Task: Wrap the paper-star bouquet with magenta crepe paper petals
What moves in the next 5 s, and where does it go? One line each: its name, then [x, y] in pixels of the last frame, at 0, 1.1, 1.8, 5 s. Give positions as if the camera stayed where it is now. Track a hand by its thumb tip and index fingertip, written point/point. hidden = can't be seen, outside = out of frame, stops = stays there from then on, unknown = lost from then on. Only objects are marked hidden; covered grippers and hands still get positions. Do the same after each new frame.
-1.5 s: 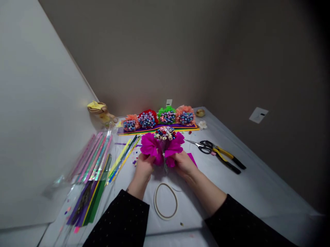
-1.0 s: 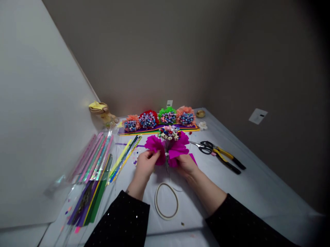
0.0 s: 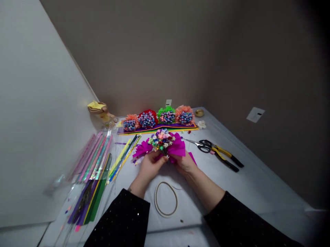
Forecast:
paper-star bouquet with magenta wrap: [161, 142] [162, 136] [163, 136] [107, 138]
left hand: [169, 157]/[168, 156] [163, 152]/[159, 152] [167, 153]/[158, 153] [120, 142]/[118, 141]
right hand: [166, 153]/[166, 143] [167, 151]/[165, 151] [166, 154]/[166, 153] [147, 152]/[149, 152]

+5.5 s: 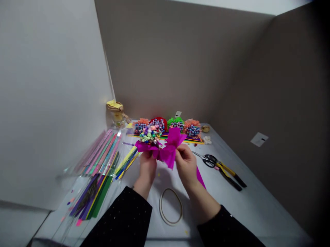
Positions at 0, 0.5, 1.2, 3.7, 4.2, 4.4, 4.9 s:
paper-star bouquet with magenta wrap: [150, 137] [164, 144] [153, 139] [167, 150] [169, 151] [166, 148] [165, 143]
magenta crepe paper petal: [172, 147] [172, 161] [177, 149] [178, 161] [176, 166] [173, 164] [173, 156]
left hand: [159, 148]/[158, 148] [166, 155]/[162, 153] [160, 148]/[157, 148] [167, 159]/[160, 147] unknown
right hand: [175, 150]/[175, 152] [174, 154]/[174, 155] [176, 150]/[177, 151] [173, 156]/[172, 156] [173, 158]/[172, 160] [172, 158]/[171, 158] [176, 160]/[175, 160]

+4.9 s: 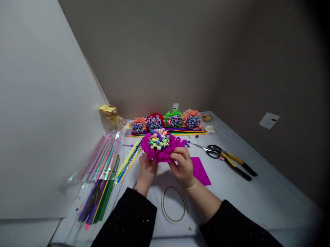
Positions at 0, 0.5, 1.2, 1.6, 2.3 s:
paper-star bouquet with magenta wrap: [159, 141] [166, 144] [159, 140] [165, 142] [165, 144]
magenta crepe paper petal: [167, 154] [173, 152] [167, 151] [171, 152] [170, 155]
right hand: [170, 158]/[168, 159] [175, 150]/[175, 151] [160, 158]/[170, 148] [175, 152]/[172, 150] [172, 156]/[171, 155]

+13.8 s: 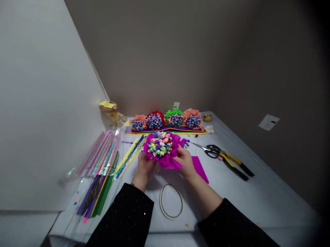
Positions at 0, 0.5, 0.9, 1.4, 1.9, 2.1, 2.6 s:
paper-star bouquet with magenta wrap: [160, 145] [160, 143] [158, 142] [163, 142] [165, 136] stops
magenta crepe paper petal: [170, 160] [167, 158] [163, 157] [167, 154] [168, 146] [168, 146] [169, 149]
left hand: [160, 154]/[157, 150] [164, 154]/[160, 152] [163, 154]/[162, 152] [164, 155]/[162, 158] [163, 150]/[161, 160] [162, 150]/[162, 158] [161, 151]/[162, 153]

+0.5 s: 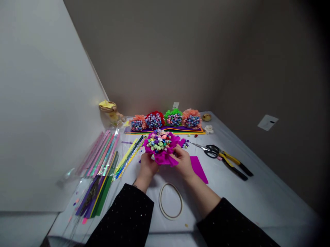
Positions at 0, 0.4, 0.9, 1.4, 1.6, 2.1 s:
paper-star bouquet with magenta wrap: [159, 143] [157, 142] [162, 142] [164, 137] stops
magenta crepe paper petal: [166, 158] [163, 157] [166, 154] [167, 146] [167, 146] [168, 149]
left hand: [163, 154]/[159, 152] [162, 154]/[161, 152] [163, 155]/[162, 158] [162, 150]/[160, 160] [161, 150]/[161, 158] [160, 151]/[162, 153]

